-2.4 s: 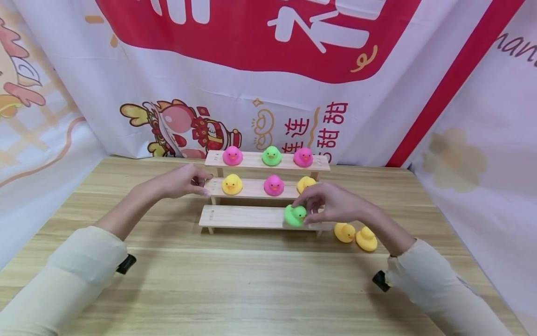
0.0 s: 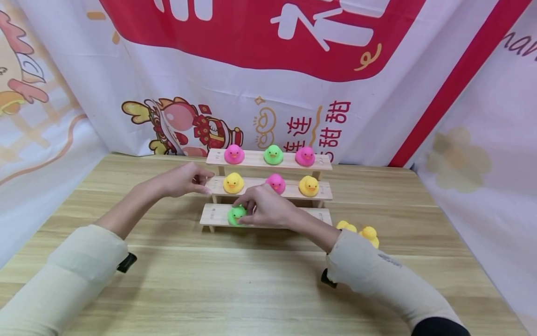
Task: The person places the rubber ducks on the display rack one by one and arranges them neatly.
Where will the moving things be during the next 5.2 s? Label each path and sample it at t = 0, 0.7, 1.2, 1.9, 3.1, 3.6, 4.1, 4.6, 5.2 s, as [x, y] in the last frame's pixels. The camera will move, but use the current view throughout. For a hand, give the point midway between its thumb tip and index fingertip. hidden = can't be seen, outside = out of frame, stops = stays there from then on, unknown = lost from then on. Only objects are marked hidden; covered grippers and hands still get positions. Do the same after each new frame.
right hand: [232, 215] [224, 213] [225, 211] [250, 214] [319, 213] [340, 214] [341, 228] stops

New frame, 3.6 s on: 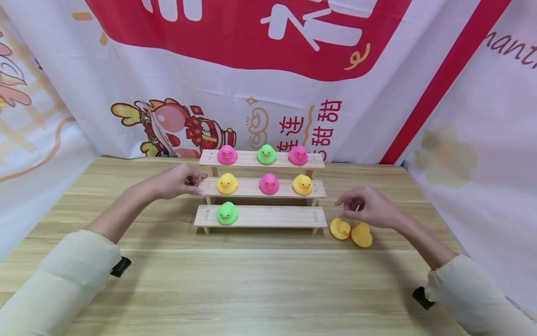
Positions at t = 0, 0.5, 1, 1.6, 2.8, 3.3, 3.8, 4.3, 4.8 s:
yellow rubber duck: [341, 229] [341, 229] [340, 229] [339, 226] [325, 217] [305, 217] [294, 217] [286, 219] [280, 217]
right hand: [333, 212] [335, 226] [334, 230] [336, 230] [322, 220] [302, 219] [292, 219] [283, 221] [276, 219]

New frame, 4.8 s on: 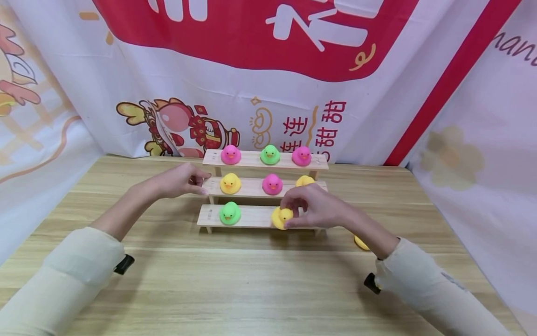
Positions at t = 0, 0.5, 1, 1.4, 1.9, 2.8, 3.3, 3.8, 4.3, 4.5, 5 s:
yellow rubber duck: [362, 243] [362, 243] [362, 243] [362, 243] [362, 243] [362, 243] [362, 243] [362, 243] [362, 243] [368, 237] [366, 231]
right hand: [279, 220] [273, 218] [268, 216] [267, 216] [280, 212] [300, 215] [320, 215] [345, 221] [350, 229] [350, 230] [350, 225]

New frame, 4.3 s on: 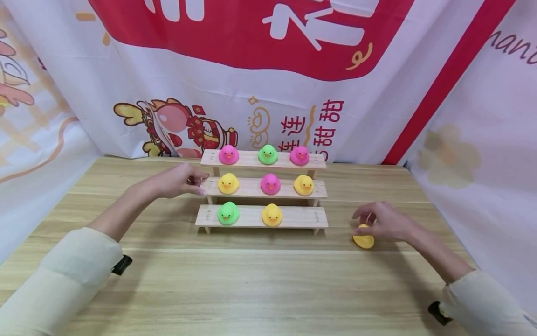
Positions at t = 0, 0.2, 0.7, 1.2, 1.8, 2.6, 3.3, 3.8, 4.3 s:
yellow rubber duck: [363, 236] [363, 236] [359, 229] [354, 221] [346, 217] [337, 215] [324, 215] [312, 215] [306, 216]
right hand: [348, 228] [348, 229] [348, 224] [344, 218] [340, 216] [330, 214] [317, 212] [309, 214] [302, 217]

